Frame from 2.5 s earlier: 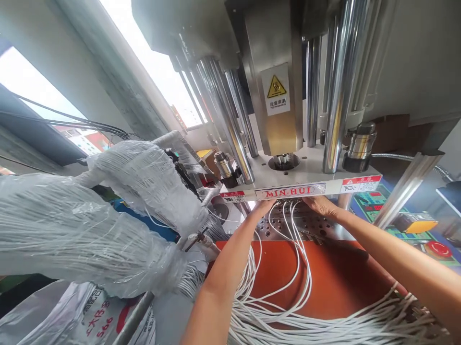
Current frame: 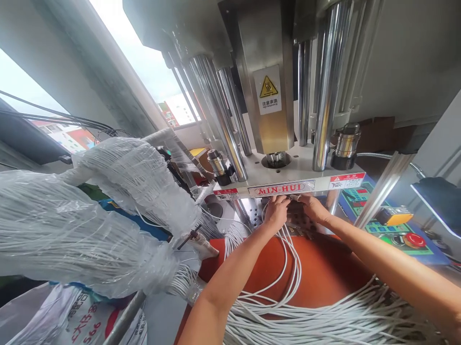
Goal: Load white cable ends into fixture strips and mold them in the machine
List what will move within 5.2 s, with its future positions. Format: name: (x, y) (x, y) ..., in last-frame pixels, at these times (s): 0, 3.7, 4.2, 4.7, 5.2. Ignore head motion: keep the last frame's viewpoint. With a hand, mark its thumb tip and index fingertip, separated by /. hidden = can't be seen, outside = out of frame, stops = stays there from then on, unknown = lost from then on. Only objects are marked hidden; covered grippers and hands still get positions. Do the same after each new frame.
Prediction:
small bunch of white cables: (290, 249) (298, 258) stops
small bunch of white cables: hidden (325, 313) (323, 302) (318, 298) (334, 302)
left hand: (287, 209)/(292, 202) (305, 309)/(308, 306) (305, 302)/(304, 303) (300, 295)/(300, 304) (297, 314)/(301, 319)

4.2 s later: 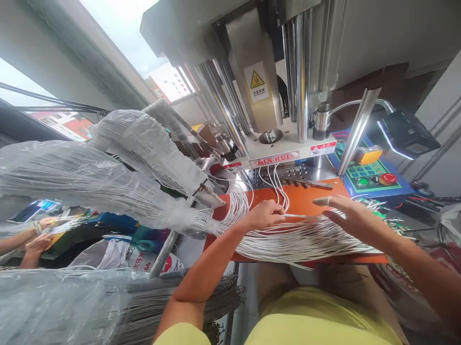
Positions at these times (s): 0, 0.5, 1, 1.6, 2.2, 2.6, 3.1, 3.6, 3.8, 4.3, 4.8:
small bunch of white cables: (297, 218) (292, 213) (302, 214) (306, 216) (313, 212) (302, 216) (301, 262) (288, 273) (294, 274) (291, 272) (289, 261)
left hand: (284, 218)/(284, 220) (279, 212)/(280, 219) (277, 223)/(280, 226) (279, 230)/(283, 230) (288, 214)/(290, 217) (283, 229)/(287, 227) (287, 290)/(285, 248) (308, 234)/(311, 227) (311, 233)/(316, 234) (305, 218)/(300, 219) (306, 211)/(305, 211)
right hand: (324, 214)/(315, 205) (309, 212)/(308, 214) (338, 194)/(334, 197) (351, 185)/(347, 186) (351, 208)/(344, 211) (331, 206)/(322, 200) (311, 206)/(305, 211) (323, 227)/(301, 195) (304, 207)/(290, 203) (317, 188)/(310, 180) (314, 198)/(312, 198)

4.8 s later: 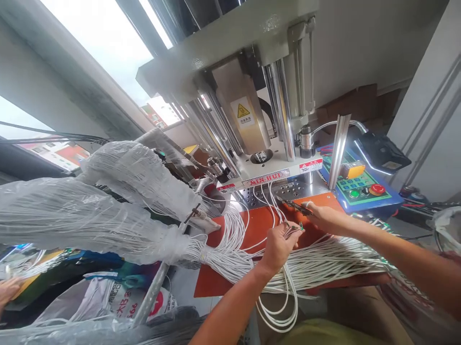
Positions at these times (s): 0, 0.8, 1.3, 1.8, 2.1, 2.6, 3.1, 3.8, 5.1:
metal fixture strip: (300, 208) (303, 211) (301, 210) (301, 209) (302, 210) (303, 211) (305, 209) (307, 209) (309, 207)
small bunch of white cables: (290, 292) (298, 281) (298, 281) (297, 281) (298, 281) (300, 276) (300, 277) (301, 273) (298, 271)
left hand: (303, 231)/(302, 231) (303, 234)/(309, 231) (301, 235)/(309, 231) (301, 231)/(306, 229) (303, 228)/(305, 226) (294, 220)/(294, 216) (297, 225)/(299, 223) (293, 220)/(294, 215) (292, 219)/(294, 220)
right hand: (310, 215)/(308, 216) (314, 226)/(309, 224) (313, 226)/(304, 218) (313, 225)/(304, 218) (306, 229)/(305, 221) stops

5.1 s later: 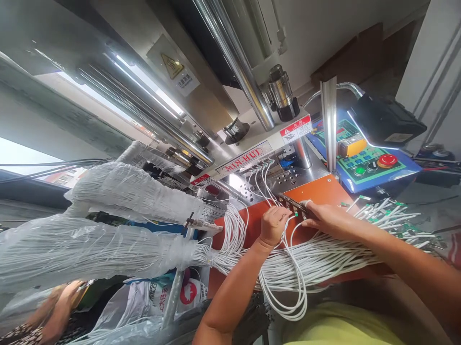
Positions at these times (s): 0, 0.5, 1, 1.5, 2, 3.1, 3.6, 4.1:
metal fixture strip: (300, 207) (301, 207) (298, 207) (301, 207) (300, 207) (312, 213) stops
metal fixture strip: hidden hidden hidden hidden hidden (254, 173) (267, 172) hidden
small bunch of white cables: (265, 188) (265, 188) (265, 188) (265, 188) (265, 188) (257, 201) (264, 201) (271, 202)
small bunch of white cables: (296, 276) (299, 277) (293, 276) (296, 275) (296, 274) (286, 251) stops
left hand: (290, 213)/(292, 214) (291, 212)/(288, 207) (262, 206)/(263, 199) (281, 207)/(284, 209) (279, 206)/(285, 207) (251, 187)/(252, 189) unknown
right hand: (305, 221)/(306, 214) (304, 221)/(308, 216) (305, 222)/(307, 215) (305, 220)/(306, 214) (305, 220)/(308, 214) (254, 168)/(253, 158) (275, 177)/(280, 179) outside

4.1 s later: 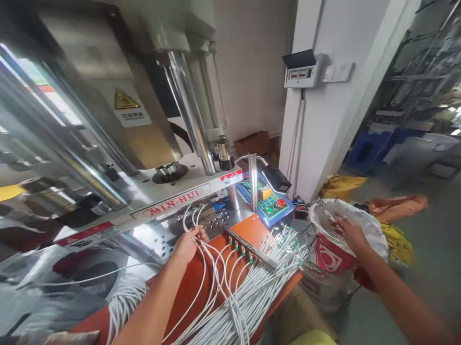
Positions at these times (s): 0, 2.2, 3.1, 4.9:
metal fixture strip: (250, 248) (250, 248) (239, 253) (193, 213)
metal fixture strip: hidden (243, 229) (199, 233) (199, 233)
small bunch of white cables: (206, 254) (115, 299) hidden hidden
small bunch of white cables: (230, 292) (230, 292) (234, 331) (207, 253)
left hand: (203, 228)/(202, 227) (66, 279)/(60, 290) (232, 259)/(235, 246) (173, 221)/(178, 214)
right hand: (336, 216)/(333, 220) (269, 218)/(274, 219) (256, 271)/(240, 253) (212, 207)/(209, 210)

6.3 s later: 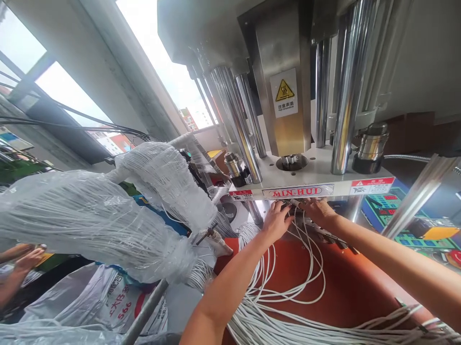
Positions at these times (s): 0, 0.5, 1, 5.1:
small bunch of white cables: (312, 254) (309, 254) (312, 259) (318, 264)
left hand: (294, 218)/(293, 207) (285, 215)/(286, 207) (305, 223)/(300, 215) (317, 338)/(312, 338)

